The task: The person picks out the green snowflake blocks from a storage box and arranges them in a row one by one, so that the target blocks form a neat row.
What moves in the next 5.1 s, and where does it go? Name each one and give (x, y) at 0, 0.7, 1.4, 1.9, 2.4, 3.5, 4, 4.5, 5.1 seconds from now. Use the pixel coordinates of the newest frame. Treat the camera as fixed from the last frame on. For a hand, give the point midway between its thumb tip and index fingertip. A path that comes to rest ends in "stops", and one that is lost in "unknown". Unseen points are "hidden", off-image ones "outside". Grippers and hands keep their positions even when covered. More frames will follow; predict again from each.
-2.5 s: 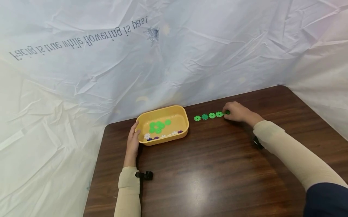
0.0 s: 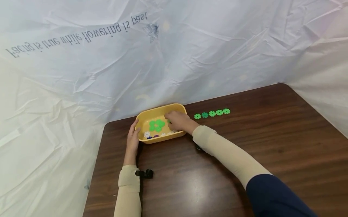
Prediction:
green snowflake block: (169, 122) (173, 118) (192, 112) (213, 106) (226, 107) (235, 110) stops
right hand: (169, 124) (170, 120) (190, 115) (211, 108) (225, 108) (234, 112) (226, 108) (183, 115) (159, 127)

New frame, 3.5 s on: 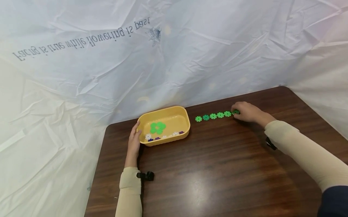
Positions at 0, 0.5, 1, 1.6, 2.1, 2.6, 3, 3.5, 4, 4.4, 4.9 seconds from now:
green snowflake block: (159, 131) (159, 131) (159, 131) (159, 131) (159, 131) (159, 128) (163, 126) (174, 119) (190, 115) (199, 118) (203, 122)
right hand: (235, 115) (227, 111) (184, 117) (160, 129) (161, 135) (161, 131) (166, 129) (176, 122) (191, 118) (197, 119) (205, 125)

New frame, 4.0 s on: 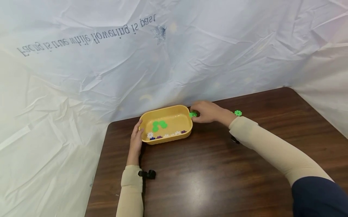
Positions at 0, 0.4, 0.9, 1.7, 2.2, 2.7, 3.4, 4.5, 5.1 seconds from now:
green snowflake block: (193, 115) (202, 118) (206, 122) stops
green snowflake block: (164, 125) (164, 125) (164, 125) (164, 125) (164, 125) (163, 126) (167, 126) (186, 122) (197, 123)
right hand: (194, 117) (200, 118) (208, 125) (204, 118) (177, 120) (167, 132) (170, 130) (184, 126) (196, 126)

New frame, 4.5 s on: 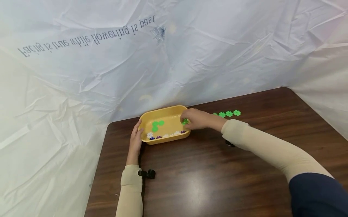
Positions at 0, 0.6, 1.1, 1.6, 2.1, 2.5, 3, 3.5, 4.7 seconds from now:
green snowflake block: (185, 122) (196, 123) (210, 122) stops
green snowflake block: (161, 123) (161, 123) (161, 123) (161, 123) (161, 123) (161, 123) (161, 123) (161, 123) (167, 129)
right hand: (183, 126) (195, 125) (210, 125) (214, 124) (214, 125) (214, 123) (189, 116) (164, 127) (167, 132)

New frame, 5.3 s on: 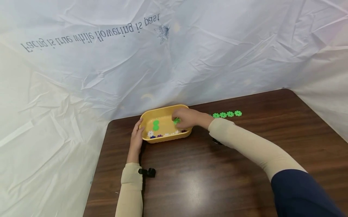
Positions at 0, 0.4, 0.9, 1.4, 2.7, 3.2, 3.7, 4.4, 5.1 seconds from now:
green snowflake block: (177, 121) (188, 116) (206, 117) (221, 119) stops
green snowflake block: (156, 128) (156, 128) (156, 128) (156, 128) (156, 128) (156, 128) (162, 125) (171, 121) (194, 114)
right hand: (174, 124) (187, 120) (204, 120) (220, 122) (175, 122) (159, 132) (171, 131) (169, 123) (192, 119)

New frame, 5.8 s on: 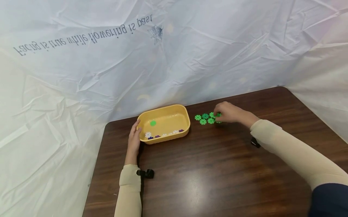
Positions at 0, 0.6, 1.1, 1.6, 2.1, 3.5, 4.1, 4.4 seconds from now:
green snowflake block: (218, 115) (227, 118) stops
green snowflake block: (153, 123) (153, 123) (153, 123) (153, 123) (158, 128) (193, 115) (218, 115) (231, 116)
right hand: (217, 119) (227, 122) (216, 114) (160, 123) (161, 128) (192, 118) (217, 118) (229, 118)

